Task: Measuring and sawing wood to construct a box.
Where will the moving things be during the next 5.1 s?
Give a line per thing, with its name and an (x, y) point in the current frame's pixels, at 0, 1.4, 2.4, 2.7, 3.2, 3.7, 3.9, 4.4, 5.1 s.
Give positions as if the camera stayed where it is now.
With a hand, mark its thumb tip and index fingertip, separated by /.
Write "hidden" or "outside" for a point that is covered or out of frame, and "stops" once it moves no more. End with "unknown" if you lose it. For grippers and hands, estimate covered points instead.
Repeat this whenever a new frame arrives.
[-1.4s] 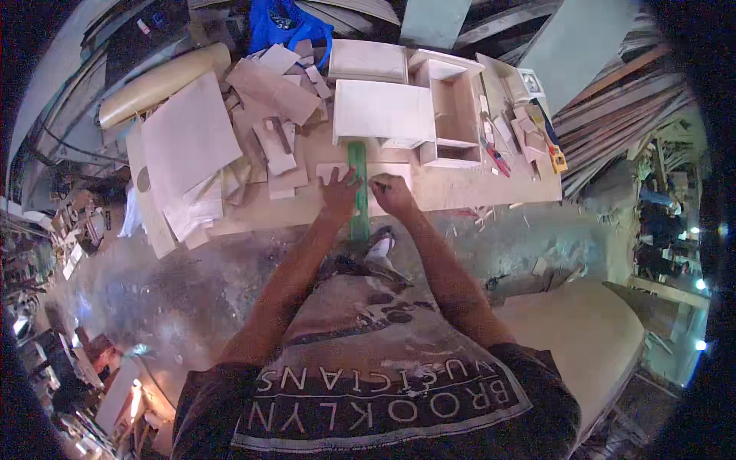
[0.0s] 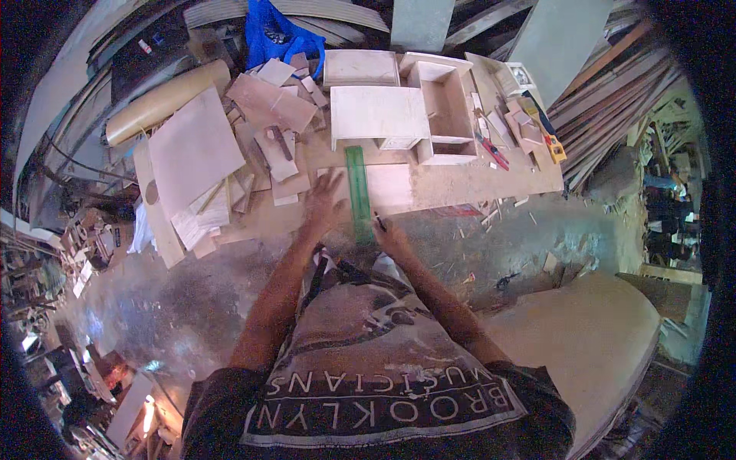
green ruler: (359, 193) (486, 144) (468, 129) stops
dark pencil: (378, 221) (495, 179) hidden hidden hidden hidden hidden hidden hidden
rectangular plywood piece: (370, 187) (372, 204) (468, 260) (505, 236) (550, 195) (550, 185) (551, 174) stops
hand saw with yellow handle: (547, 129) (547, 129) (547, 129) (547, 129) (549, 132) (596, 143) (619, 169) (607, 190) (601, 192)
left hand: (344, 206)/(343, 179) (362, 236)/(347, 197) (467, 292)/(454, 264) (500, 271)/(485, 252) (539, 222)/(535, 199) (541, 198)/(541, 181) (541, 187)/(543, 169) stops
right hand: (373, 226)/(379, 226) (492, 172)/(491, 167) (535, 178)/(533, 173) (524, 164)/(522, 164) (548, 165)/(545, 153) (589, 165)/(588, 159) (608, 196)/(605, 193) (596, 221)/(594, 216) (587, 218)/(590, 209)

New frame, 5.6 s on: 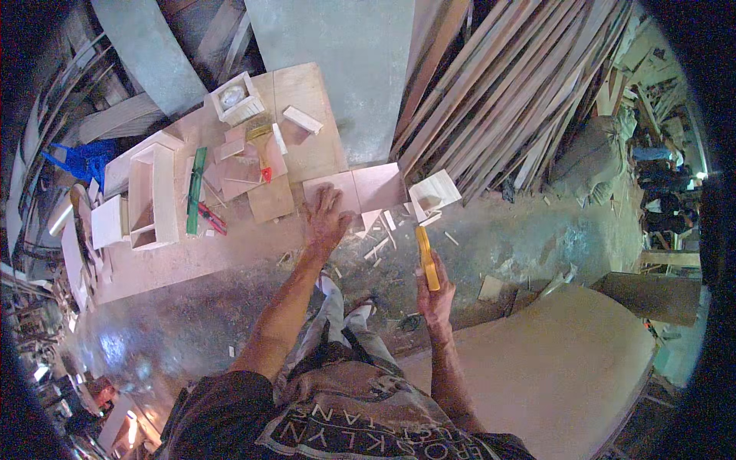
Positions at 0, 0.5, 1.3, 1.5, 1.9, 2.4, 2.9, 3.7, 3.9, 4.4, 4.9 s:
hand saw with yellow handle: (419, 225) (419, 225) (417, 221) (419, 220) (410, 219) (372, 224) stops
left hand: (350, 217)/(339, 193) (352, 217)/(340, 193) (352, 215)/(348, 194) (354, 214)/(351, 195) (350, 190)/(345, 179) (343, 178)/(329, 156) (346, 174)/(327, 152) stops
right hand: (420, 272)/(433, 253) (418, 272)/(432, 252) (423, 263)/(433, 246) (426, 262)/(438, 245) (429, 265)/(436, 250) (385, 267)/(389, 254) (384, 259)/(391, 244) (375, 265)/(384, 251) (376, 264)/(384, 250) (381, 276)/(388, 262) (380, 272)/(388, 256)

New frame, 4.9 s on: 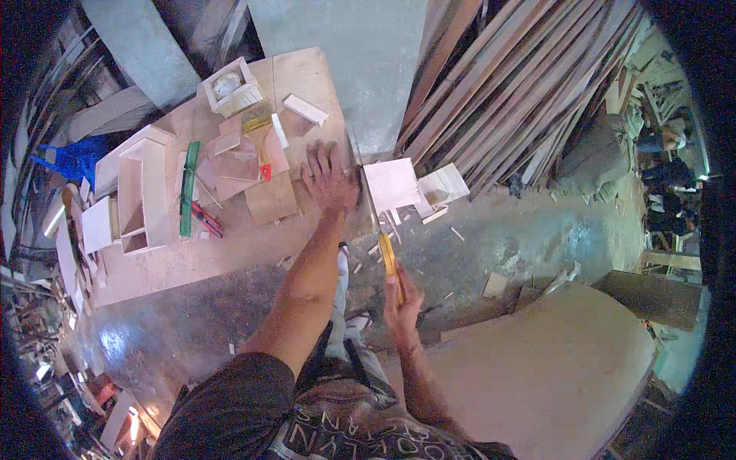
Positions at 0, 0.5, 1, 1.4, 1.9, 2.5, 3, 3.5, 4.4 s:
hand saw with yellow handle: (378, 222) (382, 237) (379, 207) (376, 206) (377, 226) (376, 192) (371, 203) (385, 243) (376, 206)
right hand: (391, 280)/(399, 262) (397, 293)/(403, 276) (392, 264)/(399, 247) (390, 264)/(397, 253) (393, 278)/(399, 265) (392, 249)/(391, 237) (385, 260)/(386, 246) (399, 294)/(401, 278) (390, 259)/(398, 243)

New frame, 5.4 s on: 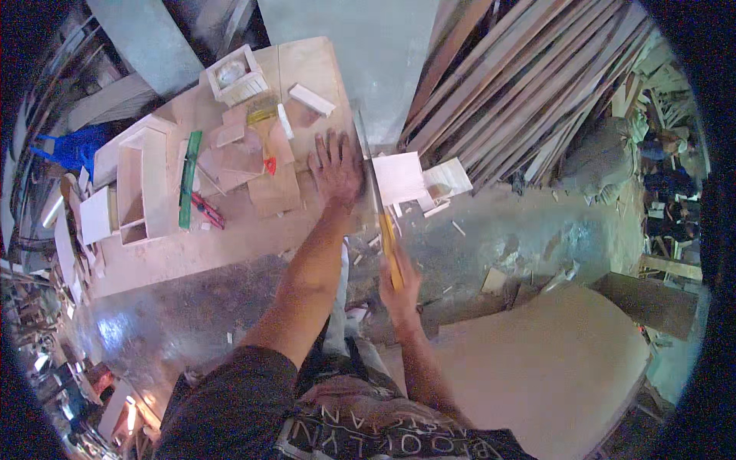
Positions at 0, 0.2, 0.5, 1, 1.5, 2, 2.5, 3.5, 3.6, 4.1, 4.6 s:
hand saw with yellow handle: (379, 207) (386, 218) (392, 245) (384, 219) (393, 191) (386, 225) (390, 248) (391, 202) (388, 235) (394, 259) (392, 246)
right hand: (389, 267)/(397, 248) (394, 274)/(400, 255) (397, 303)/(405, 285) (392, 269)/(397, 253) (395, 250)/(399, 230) (395, 287)/(402, 268) (395, 301)/(403, 283) (393, 268)/(399, 251) (396, 293)/(403, 277) (400, 308)/(408, 290) (397, 300)/(405, 281)

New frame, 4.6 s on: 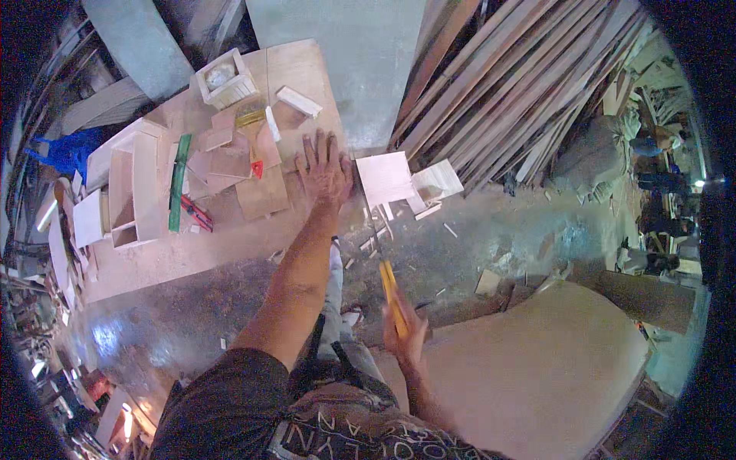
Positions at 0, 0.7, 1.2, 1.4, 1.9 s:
rectangular plywood piece: (358, 182) (356, 183) (354, 183) (367, 183) (338, 186)
hand saw with yellow handle: (379, 246) (382, 258) (384, 272) (382, 206) (381, 234)
right hand: (386, 300)/(393, 281) (389, 314)/(395, 297) (393, 326)/(400, 310) (388, 270)/(391, 253) (388, 294)/(393, 278)

